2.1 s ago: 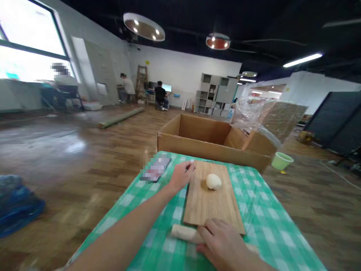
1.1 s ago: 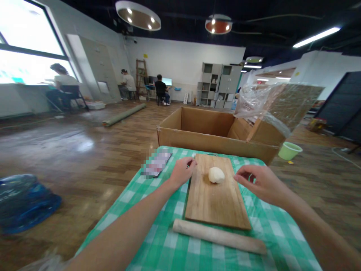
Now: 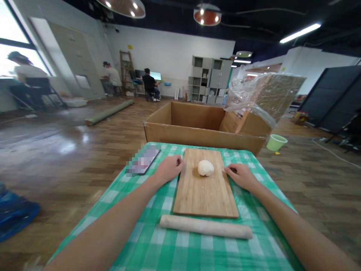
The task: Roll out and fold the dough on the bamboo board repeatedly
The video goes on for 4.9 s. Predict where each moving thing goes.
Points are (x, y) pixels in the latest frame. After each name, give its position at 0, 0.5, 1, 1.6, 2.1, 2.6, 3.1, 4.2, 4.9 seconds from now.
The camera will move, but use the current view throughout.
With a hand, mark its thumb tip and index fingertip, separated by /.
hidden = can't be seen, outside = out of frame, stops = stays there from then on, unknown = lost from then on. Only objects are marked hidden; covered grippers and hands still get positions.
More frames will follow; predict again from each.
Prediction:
left hand: (182, 163)/(181, 167) (185, 164)/(185, 164) (184, 165)/(184, 166) (185, 164)/(184, 165) (185, 162)/(184, 166) (184, 162)/(184, 166) (184, 163)/(184, 167) (209, 178)/(212, 160) (210, 173)/(214, 163)
right hand: (225, 169)/(228, 176) (224, 170)/(231, 180) (248, 254)/(238, 228) (247, 233)/(239, 226) (221, 201)/(231, 202) (215, 198)/(225, 202) (221, 177)/(222, 180) (214, 180)/(210, 165) (218, 214)/(223, 205)

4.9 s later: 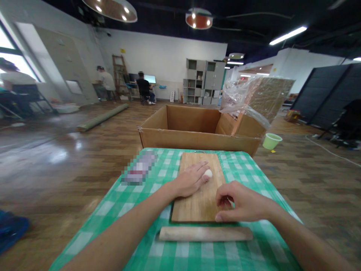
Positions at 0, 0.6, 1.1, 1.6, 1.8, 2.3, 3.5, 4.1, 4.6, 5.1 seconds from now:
left hand: (208, 178)/(211, 167) (209, 179)/(217, 172) (206, 178)/(210, 164) (209, 183)/(209, 166) (208, 178)/(208, 161) (212, 183)/(211, 169) (203, 164)/(204, 170) (199, 160)/(204, 167) (199, 161)/(203, 169) (204, 162)/(206, 170)
right hand: (217, 219)/(222, 210) (212, 210)/(217, 210) (222, 250)/(222, 224) (214, 174)/(217, 178) (205, 156)/(202, 159) (201, 170)/(203, 173) (205, 161)/(202, 171) (207, 160)/(204, 168) (202, 162)/(198, 174) (208, 159)/(206, 171)

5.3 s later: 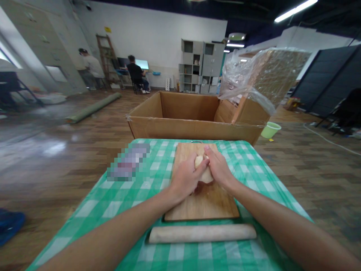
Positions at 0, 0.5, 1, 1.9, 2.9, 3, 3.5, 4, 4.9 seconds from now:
pale dough: (204, 170) (201, 174) (202, 171) (206, 173) (198, 168) (199, 169) (201, 169) (204, 163) (204, 172)
right hand: (205, 148)/(204, 165) (202, 152)/(200, 166) (203, 150)/(204, 165) (207, 147)/(210, 163) (204, 150)/(200, 163) (202, 151)/(199, 163) (204, 150)/(203, 164) (214, 145)/(208, 156) (208, 150)/(208, 164)

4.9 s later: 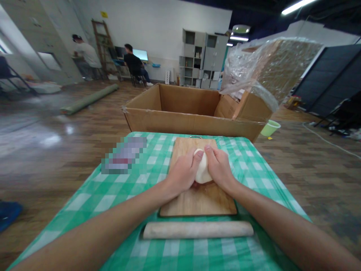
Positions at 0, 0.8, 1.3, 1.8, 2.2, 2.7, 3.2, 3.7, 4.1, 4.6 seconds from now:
pale dough: (202, 168) (200, 168) (200, 173) (199, 169) (206, 165) (199, 177) (199, 171) stops
left hand: (202, 152)/(204, 159) (197, 144)/(196, 164) (196, 147)/(200, 160) (195, 146)/(196, 165) (201, 147)/(205, 156) (195, 146)/(199, 160) (198, 147)/(200, 162) (196, 143)/(201, 156) (204, 150)/(203, 159) (198, 147)/(197, 164)
right hand: (207, 145)/(206, 160) (205, 146)/(208, 162) (199, 148)/(201, 159) (198, 150)/(198, 160) (208, 142)/(210, 157) (197, 146)/(195, 160) (200, 143)/(197, 156) (202, 142)/(203, 160) (202, 140)/(202, 154) (201, 142)/(199, 158)

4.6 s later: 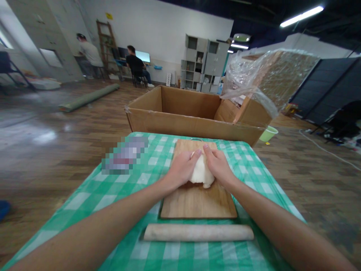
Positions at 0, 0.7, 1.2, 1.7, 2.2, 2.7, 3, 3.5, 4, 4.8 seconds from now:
pale dough: (201, 171) (194, 170) (199, 168) (199, 170) (197, 170) (197, 168) (204, 169) stops
wooden rolling pin: (199, 233) (199, 233) (199, 233) (199, 233) (199, 233) (199, 233) (202, 231) (204, 176) (198, 158) (196, 155)
left hand: (201, 150)/(198, 166) (194, 168)/(193, 159) (208, 182)/(199, 162) (193, 174)/(195, 175) (190, 170)/(201, 166) (193, 175)/(193, 179) (174, 239)/(176, 214) (185, 171)/(180, 175) (185, 148)/(184, 153) (182, 145)/(180, 148)
right hand: (204, 145)/(201, 160) (188, 173)/(188, 154) (203, 155)/(197, 152) (196, 181)/(193, 155) (195, 171)/(194, 157) (200, 175)/(198, 158) (239, 247)/(240, 228) (227, 176)/(228, 183) (213, 151)/(214, 158) unknown

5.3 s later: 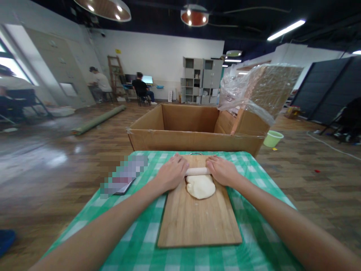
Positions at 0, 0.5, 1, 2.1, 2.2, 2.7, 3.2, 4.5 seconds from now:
wooden rolling pin: (197, 172) (198, 177) (198, 185) (198, 174) (198, 175) (199, 183) (199, 174) (200, 187)
left hand: (187, 167)/(188, 167) (190, 177)/(189, 174) (193, 203)/(188, 178) (192, 171)/(189, 169) (194, 178)/(191, 171) (194, 192)/(191, 185) (196, 168)/(190, 165) (192, 183)/(188, 191)
right hand: (208, 166)/(209, 167) (210, 176)/(205, 168) (209, 204)/(208, 177) (208, 170)/(203, 165) (209, 177)/(204, 168) (212, 192)/(207, 178) (204, 169)/(203, 167) (214, 181)/(218, 185)

